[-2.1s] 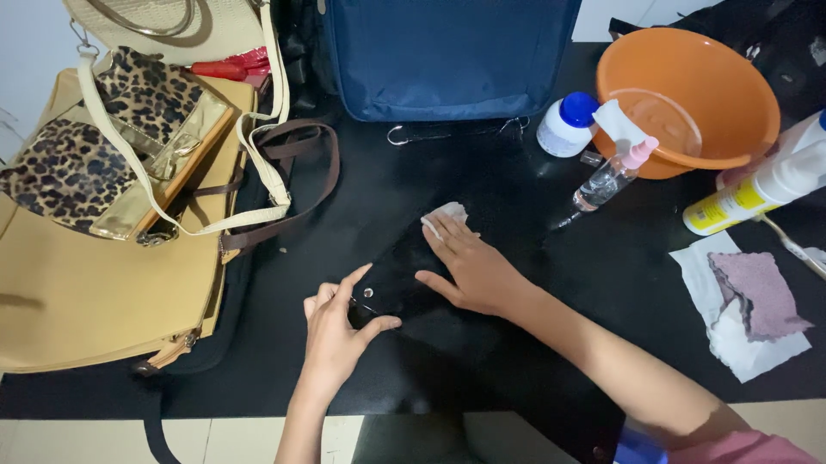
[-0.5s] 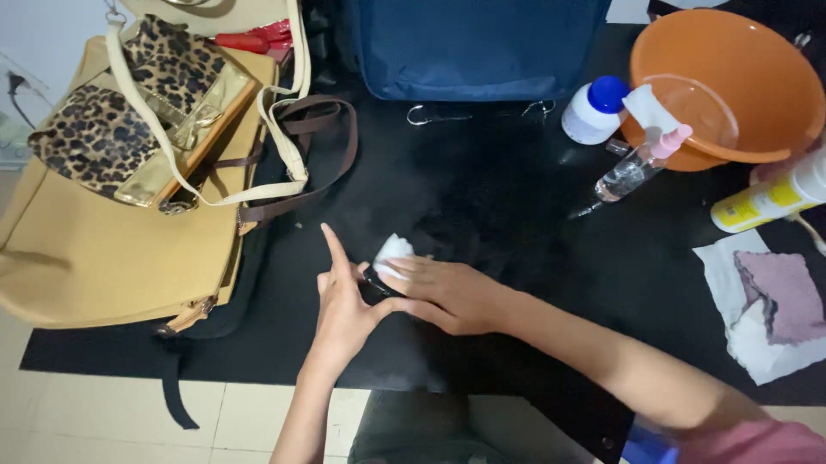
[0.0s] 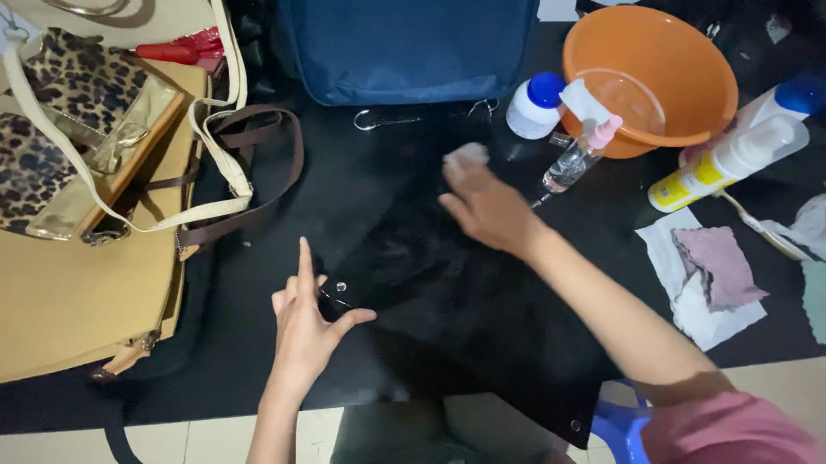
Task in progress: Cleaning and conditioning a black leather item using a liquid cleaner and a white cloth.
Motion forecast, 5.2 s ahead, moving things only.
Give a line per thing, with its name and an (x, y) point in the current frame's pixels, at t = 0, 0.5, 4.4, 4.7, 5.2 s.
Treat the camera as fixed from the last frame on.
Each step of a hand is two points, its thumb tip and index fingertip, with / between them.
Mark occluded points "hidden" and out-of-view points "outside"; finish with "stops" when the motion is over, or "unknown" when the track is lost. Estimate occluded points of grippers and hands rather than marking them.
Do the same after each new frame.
small folded white cloth: (466, 160) (462, 169) (375, 270) (385, 236) (400, 216)
left hand: (373, 313)/(300, 241) (374, 317)/(300, 241) (509, 453)/(481, 459) (362, 317)/(325, 285) (373, 312)/(343, 291)
right hand: (445, 201)/(443, 166) (450, 210)/(443, 174) (395, 330)/(367, 293) (389, 295)/(370, 254) (394, 278)/(384, 230)

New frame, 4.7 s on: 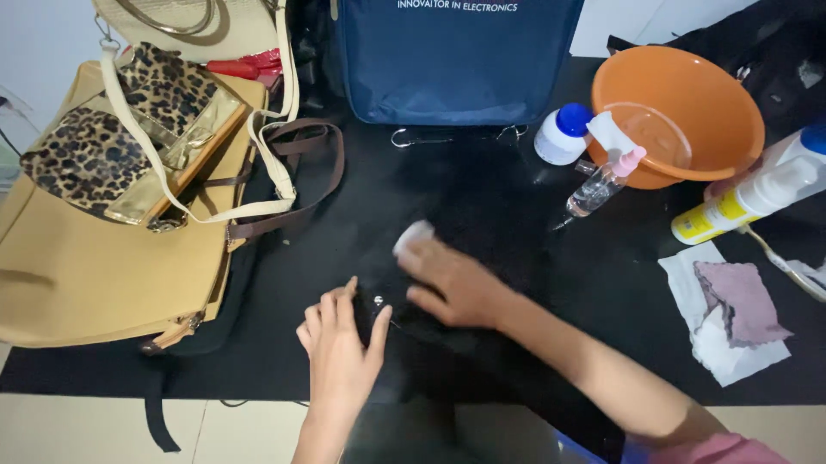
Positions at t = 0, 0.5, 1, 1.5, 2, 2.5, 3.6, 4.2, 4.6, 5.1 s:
small folded white cloth: (413, 240) (428, 223) (514, 204) (518, 183) (512, 186) (504, 182) (499, 142) (390, 250) (463, 227) (472, 241)
left hand: (387, 311)/(355, 280) (395, 311)/(368, 289) (394, 308)/(381, 275) (394, 307)/(382, 274) (406, 316)/(379, 271) (407, 315)/(378, 269) (403, 312)/(378, 274) (405, 315)/(358, 259) (407, 321)/(359, 260) (406, 314)/(364, 260)
right hand: (413, 295)/(397, 256) (418, 280)/(412, 234) (485, 243)/(495, 206) (479, 222)/(499, 185) (492, 219)/(493, 186) (486, 220)/(486, 185) (477, 175)/(482, 141) (396, 304)/(375, 270) (456, 268)/(443, 251) (476, 281)/(457, 250)

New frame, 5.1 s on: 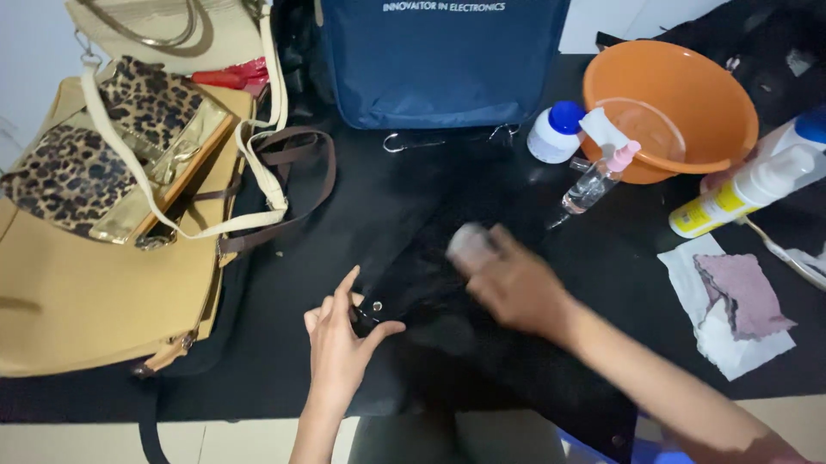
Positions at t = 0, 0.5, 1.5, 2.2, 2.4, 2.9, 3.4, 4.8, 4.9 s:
small folded white cloth: (469, 245) (520, 207) (440, 246) (505, 163) (440, 236) (456, 258) (429, 255) (493, 145) (495, 141)
right hand: (474, 285)/(453, 255) (512, 237)/(508, 206) (446, 288)/(425, 260) (491, 186)/(489, 159) (435, 296)/(423, 244) (455, 323)/(437, 272) (430, 324)/(415, 281) (479, 177)/(479, 147) (480, 169)/(481, 146)

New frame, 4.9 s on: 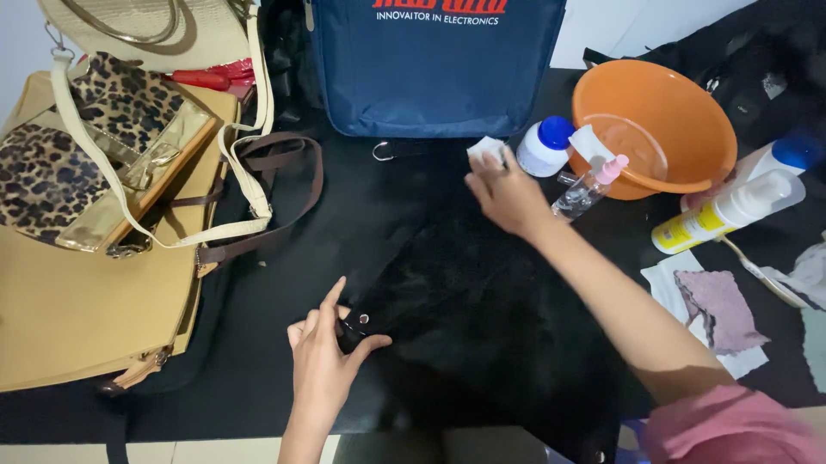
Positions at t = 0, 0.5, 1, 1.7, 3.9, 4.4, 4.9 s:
small folded white cloth: (487, 153) (463, 208) (457, 242) (484, 208) (485, 211) (486, 211) (446, 247)
left hand: (389, 338)/(342, 280) (390, 339)/(338, 277) (390, 341)/(339, 279) (389, 341)/(309, 273) unknown
right hand: (471, 182)/(472, 158) (463, 231)/(449, 213) (455, 286)/(440, 247) (483, 245)/(473, 213) (468, 247)/(472, 216) (473, 246)/(466, 217) (448, 296)/(434, 255)

